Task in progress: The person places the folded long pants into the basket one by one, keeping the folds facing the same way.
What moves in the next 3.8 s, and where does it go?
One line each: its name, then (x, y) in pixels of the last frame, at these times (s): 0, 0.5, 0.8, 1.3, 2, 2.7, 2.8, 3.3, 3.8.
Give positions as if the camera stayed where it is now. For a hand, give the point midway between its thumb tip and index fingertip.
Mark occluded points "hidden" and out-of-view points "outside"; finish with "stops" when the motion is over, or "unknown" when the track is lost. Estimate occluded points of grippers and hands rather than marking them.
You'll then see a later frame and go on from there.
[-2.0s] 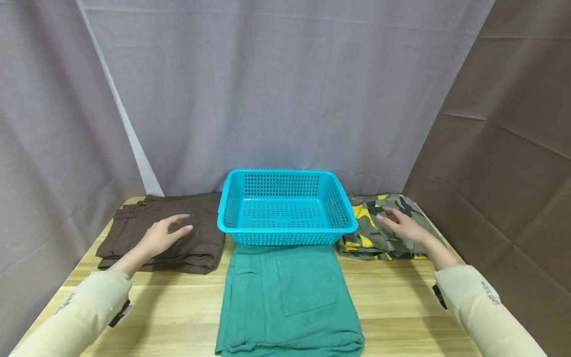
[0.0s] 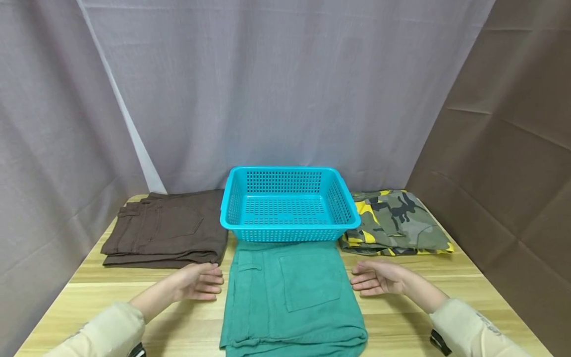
green folded pants: (292, 296) (292, 296) (292, 296) (292, 296) (292, 295) (292, 288) (293, 286) (295, 280) (295, 272)
left hand: (230, 270) (236, 274) (242, 275) (249, 279) (262, 282) (256, 270) (256, 268) (252, 263) (251, 257)
right hand: (361, 268) (360, 273) (359, 276) (349, 283) (340, 283) (350, 274) (350, 272) (354, 263) (355, 251)

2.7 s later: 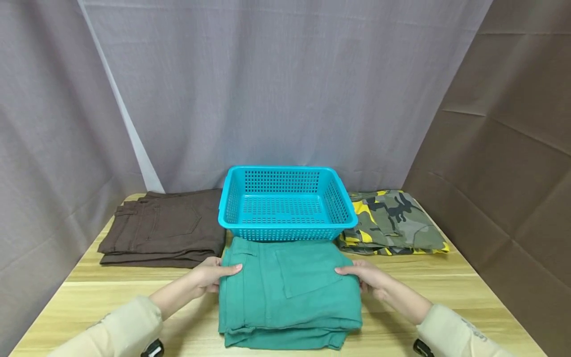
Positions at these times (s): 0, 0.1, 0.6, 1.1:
green folded pants: (290, 287) (290, 285) (292, 279) (293, 271)
left hand: (254, 269) (254, 267) (250, 262) (249, 255)
right hand: (347, 273) (347, 270) (351, 262) (353, 250)

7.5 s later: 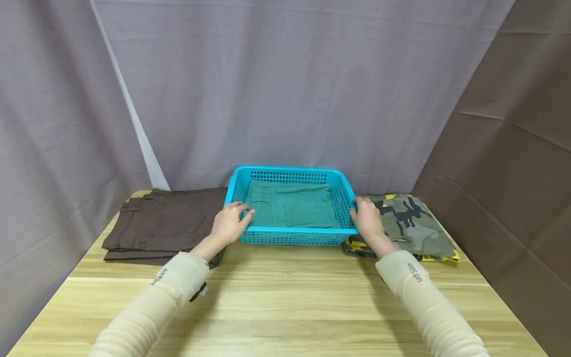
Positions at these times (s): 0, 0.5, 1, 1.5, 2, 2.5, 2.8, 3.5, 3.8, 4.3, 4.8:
brown folded pants: (169, 225) (169, 225) (169, 225) (169, 226) (169, 228) (167, 250) (166, 263) (171, 271) (173, 272) (172, 283) (180, 295)
left hand: (262, 210) (242, 192) (216, 203) (213, 224) (212, 228) unknown

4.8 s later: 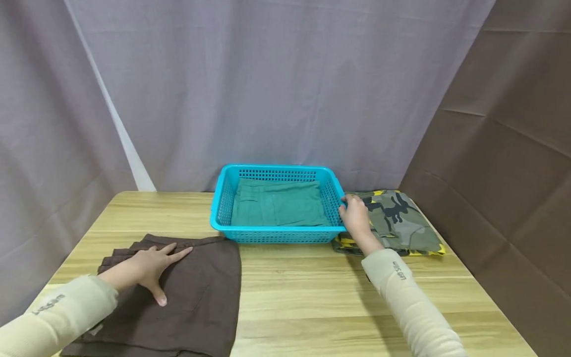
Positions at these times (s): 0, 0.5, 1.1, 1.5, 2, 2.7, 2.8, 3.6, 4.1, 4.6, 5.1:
brown folded pants: (167, 298) (195, 303) (201, 302) (200, 302) (222, 301) (264, 301) (269, 301) (290, 299) stops
left hand: (191, 273) (217, 279) (186, 291) (158, 294) (185, 294) (226, 290) (231, 290) (246, 293) (229, 293) (228, 262) (220, 243)
right hand: (351, 201) (351, 201) (350, 202) (350, 202) (350, 202) (350, 201) (350, 201) (350, 202) (351, 203) (356, 214) (370, 225)

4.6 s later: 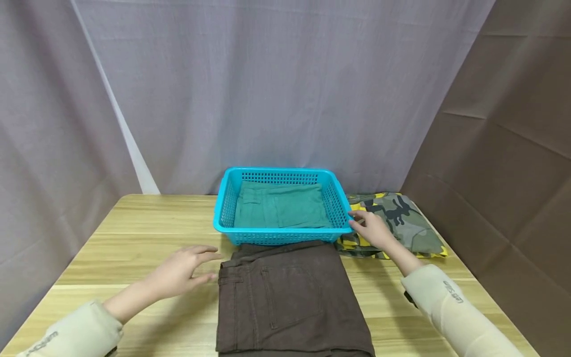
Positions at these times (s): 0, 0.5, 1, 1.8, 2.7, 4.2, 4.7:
left hand: (231, 263) (224, 244) (221, 257) (226, 281) (261, 291) (246, 268) unknown
right hand: (357, 216) (372, 227) (368, 251) (363, 280) (338, 280) (350, 261) unknown

